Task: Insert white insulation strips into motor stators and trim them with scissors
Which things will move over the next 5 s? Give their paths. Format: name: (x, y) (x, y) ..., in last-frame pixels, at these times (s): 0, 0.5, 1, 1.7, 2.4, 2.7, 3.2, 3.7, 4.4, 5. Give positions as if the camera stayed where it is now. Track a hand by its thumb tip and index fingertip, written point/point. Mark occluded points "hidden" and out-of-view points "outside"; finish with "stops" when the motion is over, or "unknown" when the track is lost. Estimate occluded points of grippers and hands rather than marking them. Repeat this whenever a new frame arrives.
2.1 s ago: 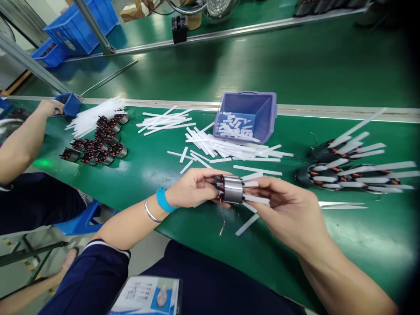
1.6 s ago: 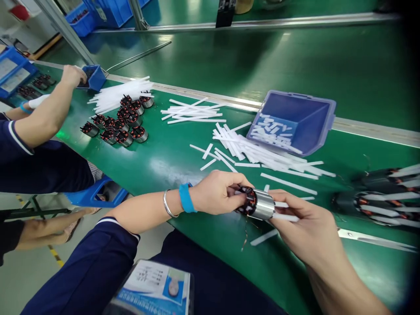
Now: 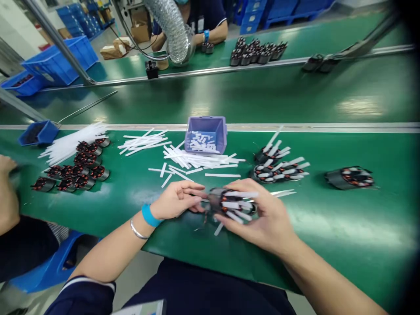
steel motor stator with copper windings: (224, 203) hidden hidden (304, 185) stops
steel motor stator with copper windings: (100, 173) (100, 173) (85, 186) (155, 166) (212, 195) (211, 198) (209, 202) (207, 207) (172, 174) (184, 186)
left hand: (206, 200)/(205, 190) (179, 180)/(176, 169) (97, 189)/(90, 181) (142, 151)/(161, 157) (207, 204)/(209, 188) unknown

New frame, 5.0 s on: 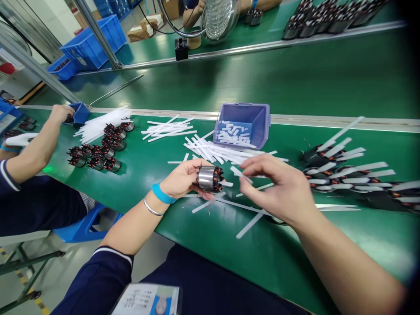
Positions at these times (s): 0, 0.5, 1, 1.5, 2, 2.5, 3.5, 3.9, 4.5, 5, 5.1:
steel motor stator with copper windings: (209, 179) (234, 192) (233, 202) (223, 195) (195, 164) (180, 148) (229, 196) (232, 205) (216, 197) (198, 173) (198, 170)
white insulation strip: (241, 175) (223, 188) (246, 198) (238, 193) hidden hidden hidden hidden hidden hidden hidden
white insulation strip: hidden hidden hidden hidden hidden (211, 170) (215, 188) (215, 194) (235, 201) hidden hidden
left hand: (215, 182)/(216, 171) (231, 198)/(238, 180) (224, 201)/(228, 193) (231, 200)/(222, 190) (204, 168)/(202, 159) (185, 147)/(185, 143) (223, 198)/(228, 190) (225, 205)/(223, 198) (222, 204)/(222, 193) (208, 181)/(206, 165) (207, 180)/(204, 164)
right hand: (238, 178)/(242, 180) (241, 191)/(244, 190) (236, 199)/(237, 201) (243, 192)/(246, 197) (240, 178)/(237, 177) (212, 169)/(212, 171) (234, 197)/(234, 190) (232, 203)/(243, 210) (225, 164)/(227, 163) (245, 180)/(245, 182) (249, 170)/(245, 171)

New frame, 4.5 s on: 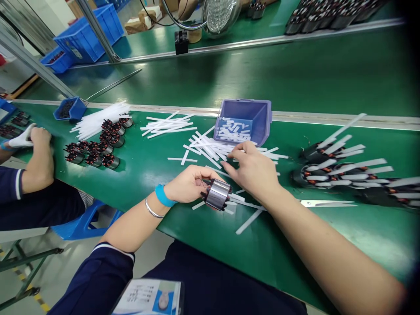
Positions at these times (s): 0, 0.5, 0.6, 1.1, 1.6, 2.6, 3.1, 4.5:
steel motor stator with copper windings: (217, 194) (199, 170) (200, 167) (197, 162) (189, 153) (188, 150) (188, 152) (236, 196)
white insulation strip: hidden hidden hidden hidden hidden hidden (211, 189) (221, 185)
left hand: (223, 201)/(224, 190) (210, 177)/(207, 161) (208, 177)/(206, 160) (204, 169)/(202, 154) (195, 160)/(191, 146) (193, 158)/(190, 145) (193, 157)/(190, 144) (231, 198)/(240, 183)
right hand: (226, 161)/(228, 160) (245, 177)/(245, 179) (250, 167)/(245, 168) (242, 183)/(243, 184) (221, 160)/(222, 163) (220, 169)/(217, 166) (218, 189)/(217, 191) (250, 195)/(249, 198)

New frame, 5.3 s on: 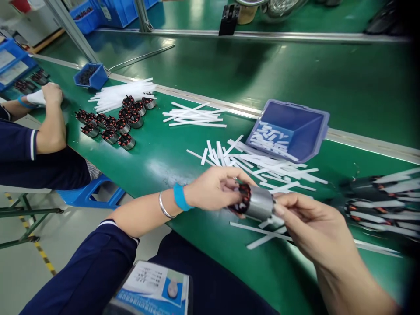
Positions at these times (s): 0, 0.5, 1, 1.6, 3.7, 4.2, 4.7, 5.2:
steel motor stator with copper windings: (255, 203) (202, 131) (210, 139) (271, 200) (208, 150) (256, 190) (292, 203) (260, 203)
white insulation strip: hidden (210, 150) (232, 166) (290, 207) hidden hidden hidden hidden
white insulation strip: hidden hidden hidden hidden hidden (272, 200) (287, 199) (274, 205)
left hand: (243, 199)/(251, 188) (202, 130)/(202, 129) (218, 143)/(211, 121) (257, 201)/(263, 176) (222, 153)/(216, 114) (243, 192)/(257, 177) (255, 204)/(263, 186) (241, 197)/(251, 194)
right hand: (267, 203)/(269, 209) (214, 151)/(213, 156) unknown

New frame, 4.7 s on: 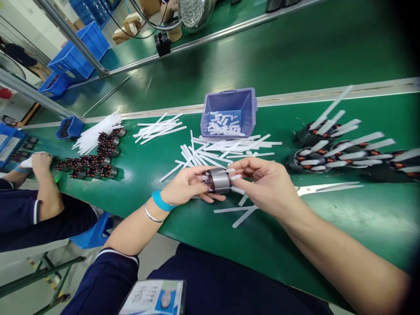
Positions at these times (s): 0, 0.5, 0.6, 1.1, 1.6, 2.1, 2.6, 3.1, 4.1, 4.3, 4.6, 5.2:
steel motor stator with copper windings: (219, 181) (219, 187) (222, 188) (221, 193) (207, 193) (414, 203) hidden hidden (397, 190) stops
steel motor stator with copper windings: (110, 172) (110, 172) (110, 172) (110, 172) (110, 172) (110, 172) (110, 172) (116, 180) (198, 162) (210, 178) (220, 185) (226, 194)
black-handled scissors: (304, 190) (304, 190) (304, 190) (304, 190) (304, 190) (304, 190) (302, 226) (313, 227) stops
white insulation strip: (236, 177) (232, 185) (233, 186) (234, 190) hidden hidden hidden hidden hidden hidden hidden hidden
white insulation strip: hidden hidden hidden hidden hidden hidden hidden hidden (225, 186) (235, 186) (234, 181) (211, 186)
left hand: (214, 190)/(223, 171) (209, 188)/(216, 182) (209, 190)/(218, 185) (212, 197)/(215, 190) (216, 199)/(221, 189) (267, 228)/(271, 200) (280, 238)/(295, 216) (125, 180)/(124, 177) (189, 146)/(207, 152) (207, 171)/(218, 167) (219, 189)/(226, 171) (216, 196)/(229, 179)
right hand: (223, 177)/(226, 173) (221, 188)/(224, 188) (221, 189)/(227, 191) (217, 188)/(237, 197) (204, 207)/(202, 182) (397, 213)/outside unknown

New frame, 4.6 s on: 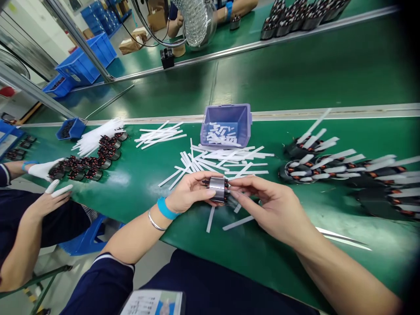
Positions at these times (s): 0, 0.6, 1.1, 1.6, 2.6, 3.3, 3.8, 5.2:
steel motor stator with copper windings: (218, 190) (221, 199) (225, 200) (212, 193) (225, 195) (218, 202) (220, 204) (194, 175)
white insulation strip: (231, 187) (209, 192) hidden hidden hidden hidden hidden hidden
long white insulation strip: hidden hidden hidden (253, 200) (255, 200) (243, 202) (245, 203) hidden
left hand: (217, 193)/(223, 177) (214, 202)/(226, 186) (219, 203)/(225, 194) (211, 191)/(220, 184) (221, 201)/(231, 187) (217, 203)/(224, 194) (218, 204)/(220, 197) (202, 176)/(202, 169)
right hand: (230, 191)/(225, 188) (225, 198)/(230, 194) (225, 198)/(233, 200) (240, 193)/(241, 195) (238, 195)/(237, 201) (226, 200)/(228, 203) (226, 202)/(228, 203) (233, 200)/(229, 197)

